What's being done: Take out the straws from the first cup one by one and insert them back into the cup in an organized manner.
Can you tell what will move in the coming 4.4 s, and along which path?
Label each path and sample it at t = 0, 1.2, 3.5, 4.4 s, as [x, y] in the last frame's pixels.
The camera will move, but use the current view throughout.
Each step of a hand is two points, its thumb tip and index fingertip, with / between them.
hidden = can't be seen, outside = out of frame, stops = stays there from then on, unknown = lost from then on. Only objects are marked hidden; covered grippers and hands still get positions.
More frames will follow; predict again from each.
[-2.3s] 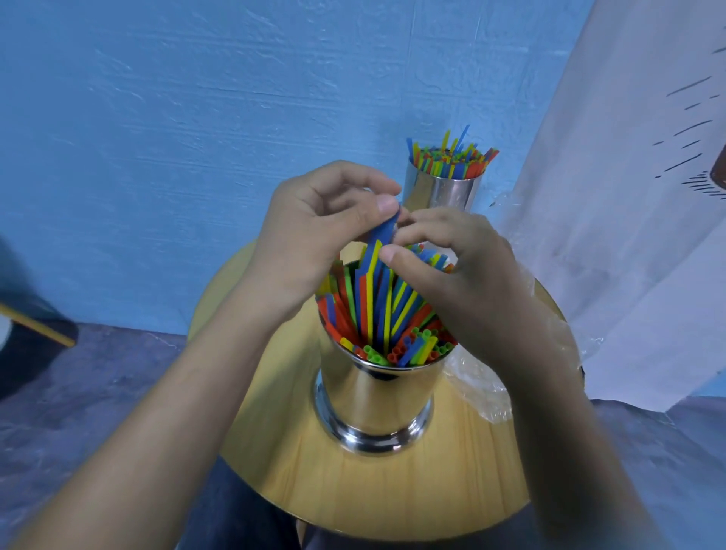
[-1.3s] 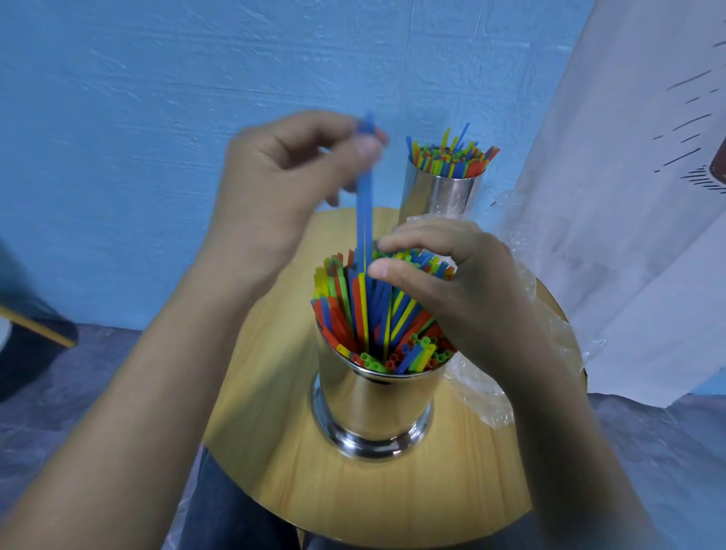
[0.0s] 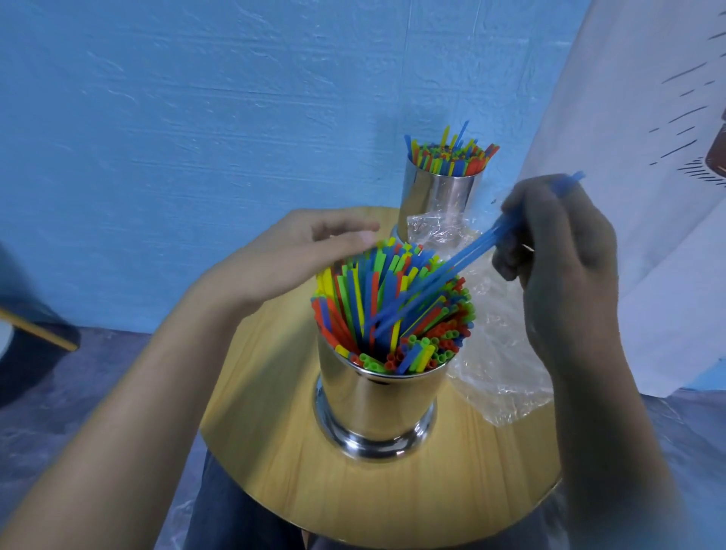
bunch of blue straws: [471, 252] [411, 312] hidden hidden
green and yellow straws: hidden hidden [488, 259] [405, 313]
left hand: [370, 235]/[384, 229] [399, 240]/[397, 242] [366, 261]/[376, 247] [377, 262]/[379, 254]
right hand: [530, 190]/[512, 212] [436, 242]/[422, 267] [537, 197]/[525, 222] [431, 262]/[423, 270]

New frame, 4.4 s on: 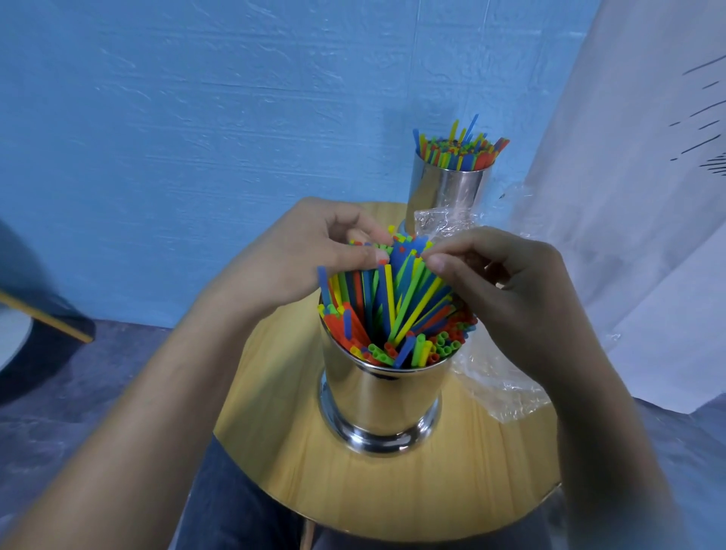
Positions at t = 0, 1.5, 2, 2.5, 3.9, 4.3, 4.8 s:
green straw: hidden [323, 176] [446, 202] [466, 265] [406, 310] stops
blue straw: hidden hidden hidden hidden [363, 247] [326, 197] [359, 194]
left hand: [383, 255]/[385, 247] [236, 70]/[231, 67] [319, 172]/[319, 172] [372, 234]/[379, 235] [375, 233]/[375, 232] [301, 111]/[298, 110] [262, 135]/[262, 138]
right hand: [436, 255]/[428, 263] [429, 263]/[424, 250] [497, 216]/[482, 198] [483, 222]/[522, 175] [424, 261]/[407, 267] [428, 248]/[409, 249] [433, 247]/[423, 230]

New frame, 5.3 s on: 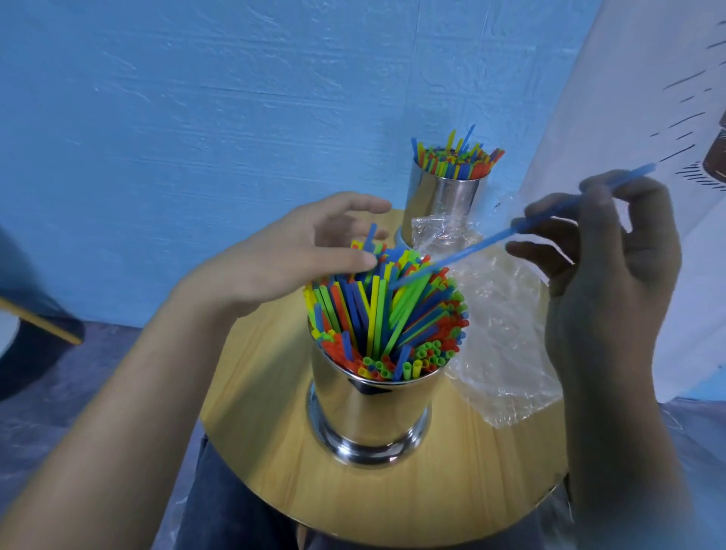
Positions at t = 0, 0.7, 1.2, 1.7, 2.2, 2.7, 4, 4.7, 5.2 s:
green straw: hidden hidden hidden hidden [359, 231] [354, 233] [453, 203] [399, 329] hidden
left hand: [374, 266]/[388, 219] [371, 274]/[374, 259] [385, 267]/[384, 266] [370, 273]/[385, 271] [370, 172]/[374, 168] [370, 179]/[362, 172] [328, 195]/[318, 211] [372, 259]/[393, 262] [361, 248]/[366, 260]
right hand: [588, 193]/[582, 190] [424, 273]/[409, 275] [428, 271]/[410, 276] [431, 273]/[412, 276] [427, 275]/[410, 274] [414, 267]/[395, 265] [526, 195]/[507, 202] [429, 276]/[413, 273] [432, 282]/[421, 298]

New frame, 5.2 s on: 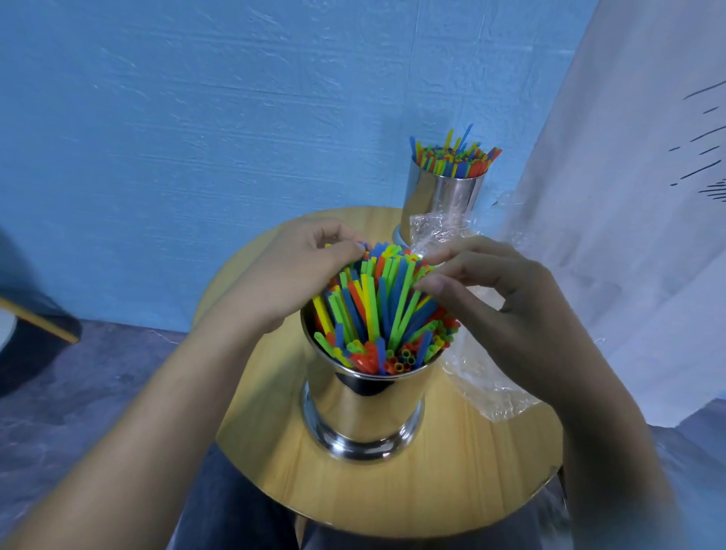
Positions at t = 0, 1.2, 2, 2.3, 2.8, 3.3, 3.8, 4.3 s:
green straw: hidden [387, 247] [358, 212] [340, 180] [389, 212] [533, 226] [441, 301] hidden
left hand: [360, 244]/[365, 256] [395, 240]/[409, 236] [357, 138]/[351, 126] [247, 86]/[236, 100] [305, 166]/[294, 178] [385, 265]/[394, 260] [384, 265]/[385, 269] [389, 207]/[396, 211]
right hand: [431, 276]/[419, 292] [441, 254]/[420, 254] [439, 257]/[415, 264] [430, 261]/[415, 257] [477, 239]/[467, 243] [673, 194]/[647, 194] [469, 254]/[452, 242] [433, 279]/[428, 290]

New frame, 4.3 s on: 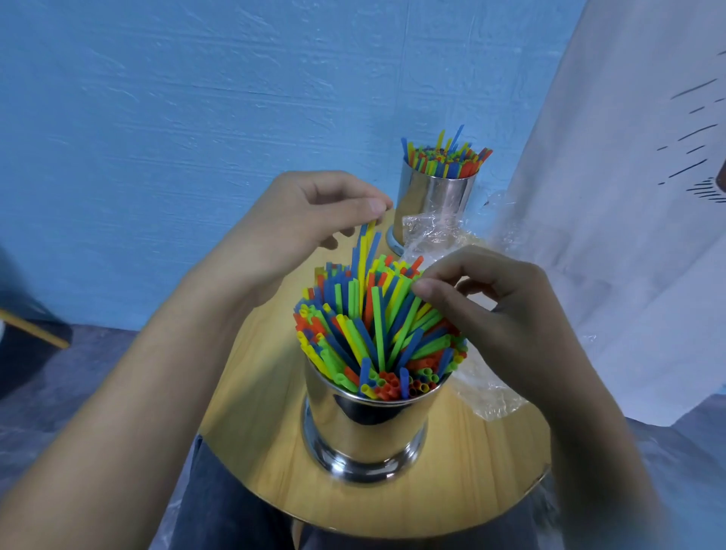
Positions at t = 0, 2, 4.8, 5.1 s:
yellow straw: [365, 249] [469, 263] hidden hidden
green straw: hidden hidden [501, 259] [453, 278]
left hand: [379, 208]/[386, 212] [336, 272]/[341, 275] [375, 293]/[370, 273] [373, 289]/[362, 277]
right hand: [424, 279]/[419, 290] [527, 216]/[513, 189] [530, 232]/[514, 238] [445, 278]/[464, 229]

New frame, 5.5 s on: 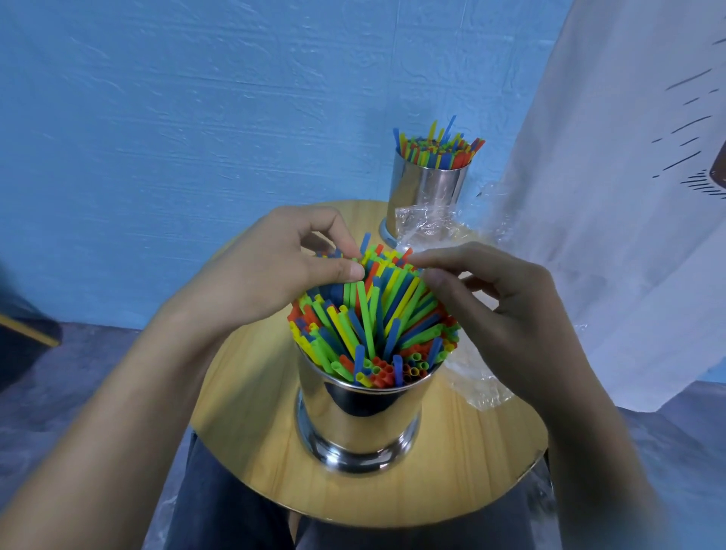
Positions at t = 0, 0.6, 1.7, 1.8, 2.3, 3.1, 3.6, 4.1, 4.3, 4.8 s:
green straw: [353, 293] [342, 242] [491, 245] [464, 261] [401, 322] hidden hidden hidden hidden hidden
red straw: hidden hidden hidden hidden hidden [310, 219] [359, 223] [499, 221] [492, 232] [412, 289]
left hand: [372, 274]/[354, 265] [342, 170]/[336, 166] [365, 270]/[356, 253] [362, 271]/[356, 253] [357, 271]/[365, 250] [252, 120]/[252, 104] [256, 177]/[248, 179] [361, 281]/[364, 250] [369, 281]/[355, 258] [381, 280]/[363, 269]
right hand: [438, 269]/[411, 257] [420, 280]/[401, 270] [537, 214]/[514, 211] [493, 230]/[480, 218] [422, 278]/[403, 281] [417, 280]/[405, 279] [449, 244]/[441, 232] [568, 192]/[547, 189] [554, 189]/[544, 174] [420, 262]/[414, 237]

